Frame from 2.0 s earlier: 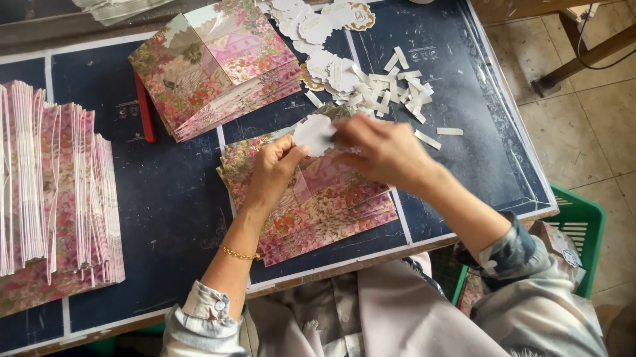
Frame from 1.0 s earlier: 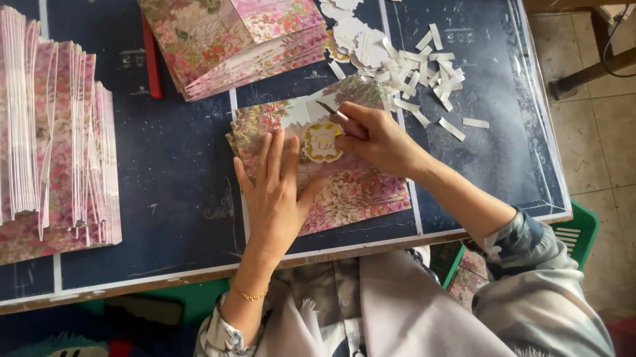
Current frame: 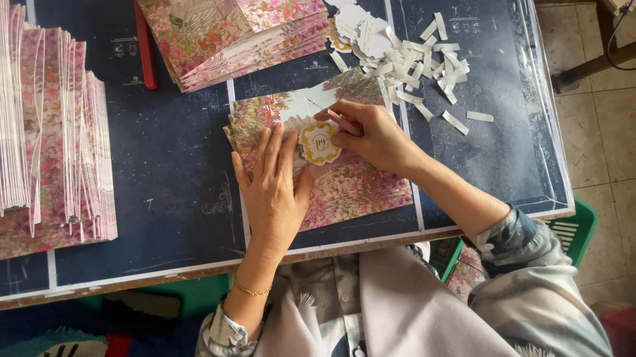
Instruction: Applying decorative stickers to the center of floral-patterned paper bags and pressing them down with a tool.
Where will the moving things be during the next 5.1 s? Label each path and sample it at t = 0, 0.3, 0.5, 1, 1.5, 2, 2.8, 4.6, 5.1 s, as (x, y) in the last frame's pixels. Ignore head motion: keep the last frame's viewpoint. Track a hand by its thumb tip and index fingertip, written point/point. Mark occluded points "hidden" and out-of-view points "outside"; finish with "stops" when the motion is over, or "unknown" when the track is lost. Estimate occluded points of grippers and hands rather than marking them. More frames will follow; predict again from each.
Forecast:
pink craft knife: (339, 119) (336, 121) (336, 120) (383, 111) (449, 121) (449, 121) (449, 121) (432, 109) (454, 94)
stack of floral paper bags: (321, 161) (321, 161) (321, 161) (321, 161) (323, 158) (314, 157) (319, 128) hidden hidden
white and gold sticker: (320, 143) (320, 144) (319, 144) (318, 140) (312, 136) (318, 160) (320, 135) hidden hidden
left hand: (313, 165)/(297, 135) (313, 164)/(299, 136) (313, 164)/(300, 137) (298, 177)/(287, 141) (244, 194)/(219, 154) (279, 188)/(258, 157) (285, 162)/(262, 139) unknown
right hand: (333, 141)/(324, 121) (331, 142)/(323, 126) (332, 140)/(327, 127) (354, 132)/(370, 109) (379, 161)/(400, 116) (378, 173)/(405, 98) (344, 140)/(368, 112) (433, 124)/(442, 110) (455, 119)/(459, 103)

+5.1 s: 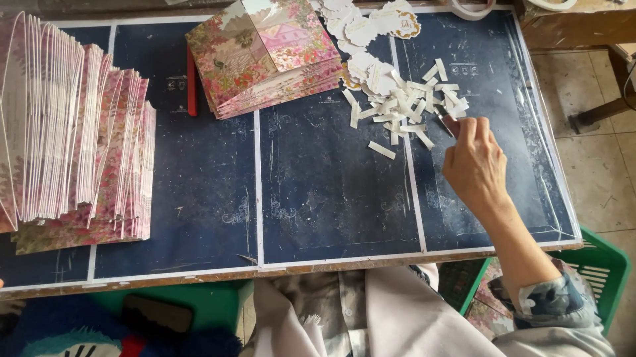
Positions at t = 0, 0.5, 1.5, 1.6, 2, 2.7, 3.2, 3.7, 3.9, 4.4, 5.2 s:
pink craft knife: (450, 126) (393, 127) (420, 71) (415, 74) (396, 87) (357, 113) (352, 137) (348, 149) (347, 154) (400, 137) (369, 144)
floral paper bag: (261, 47) (261, 47) (326, 162) (326, 163) (334, 171) stops
white and gold sticker: hidden hidden hidden hidden (352, 27) (343, 123) (344, 127) (346, 132) (343, 134) (373, 146) (345, 167)
pile of white backing strips: (411, 105) (421, 97) stops
right hand: (455, 149)/(458, 134) (391, 126)/(395, 114) (421, 77)/(426, 79) (414, 57)/(417, 68) (354, 51)/(373, 22) (360, 128)/(351, 109) (358, 145)/(340, 125) (374, 132)/(378, 111) (352, 150)/(355, 147) (382, 153)/(391, 152) (355, 171)/(355, 155)

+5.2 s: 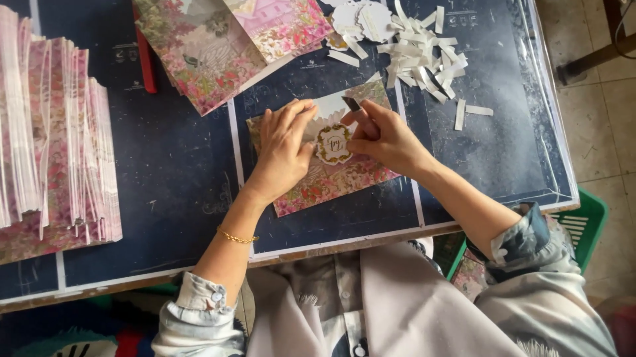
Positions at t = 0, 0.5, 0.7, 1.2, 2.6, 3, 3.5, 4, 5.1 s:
pink craft knife: (362, 118) (362, 121) (359, 122) (352, 126) (338, 148) (340, 163) (372, 147) (369, 162) (385, 11)
floral paper bag: (231, 35) (231, 35) (231, 35) (231, 35) (231, 35) (277, 53) (314, 125) (319, 140) (330, 147)
left hand: (311, 146)/(317, 112) (314, 149)/(315, 112) (316, 151)/(316, 113) (318, 152)/(315, 113) (275, 109)/(292, 76) (251, 117)/(277, 74) (323, 179)/(289, 117) (311, 116)/(296, 82) (335, 127)/(332, 119)
right hand: (346, 148)/(345, 130) (344, 150)/(340, 131) (343, 149)/(338, 129) (342, 148)/(343, 140) (343, 149)/(335, 141) (345, 167)/(339, 156) (371, 154)/(363, 128) (368, 174)/(358, 145) (373, 46)/(377, 11)

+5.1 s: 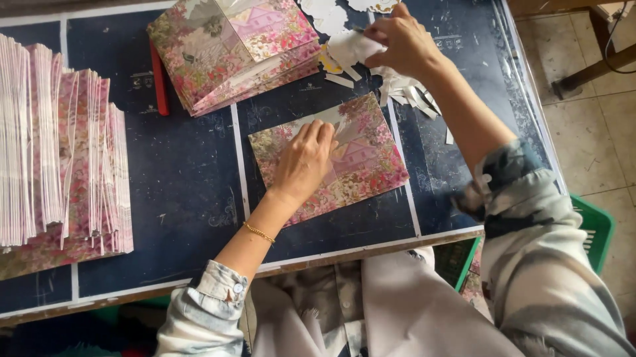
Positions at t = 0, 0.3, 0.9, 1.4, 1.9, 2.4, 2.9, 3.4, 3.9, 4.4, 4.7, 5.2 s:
pink craft knife: (376, 36) (377, 33) (391, 32) (333, 114) (424, 61) (419, 76) (449, 102) (313, 134) (359, 123) (349, 129) (346, 131) (340, 129)
white and gold sticker: (352, 48) (353, 47) (352, 60) (332, 101) (333, 104) (333, 103) (334, 104) (326, 110) (334, 150) (331, 154) stops
pile of white backing strips: (407, 89) (407, 89) (407, 89) (407, 89) (407, 89) (403, 70) (414, 76) (408, 74) stops
left hand: (333, 141)/(329, 134) (338, 124)/(328, 127) (333, 120)/(330, 122) (324, 119)/(323, 135) (325, 120)/(321, 141) (324, 120)/(321, 139) (328, 122)/(323, 136) (319, 137)/(318, 141) (305, 144)/(312, 119) (308, 141)/(305, 125) (314, 150)/(306, 125) (315, 155)/(306, 124)
right hand: (367, 66)/(369, 35) (366, 68)/(377, 29) (366, 62)/(375, 62) (345, 120)/(326, 99) (426, 73)/(419, 59) (421, 82)/(417, 79) (443, 110)/(456, 96) (319, 138)/(327, 125) (344, 142)/(357, 139) (337, 148)/(354, 144) (337, 147)/(342, 140) (337, 145)/(335, 138)

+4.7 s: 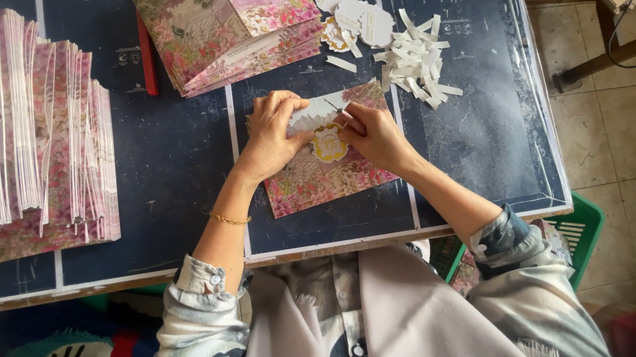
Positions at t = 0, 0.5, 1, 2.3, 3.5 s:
pink craft knife: (348, 118) (342, 116) (329, 143) (397, 93) (374, 79)
floral paper bag: (227, 27) (227, 27) (227, 27) (324, 145) (325, 153)
left hand: (314, 137)/(306, 111) (314, 142)/(306, 109) (270, 75)/(271, 58) (349, 154)/(329, 149) (331, 98)/(325, 111)
right hand: (338, 135)/(343, 128) (337, 133)/(336, 126) (333, 139)/(338, 140) (394, 108)/(396, 99) (359, 87)/(369, 73)

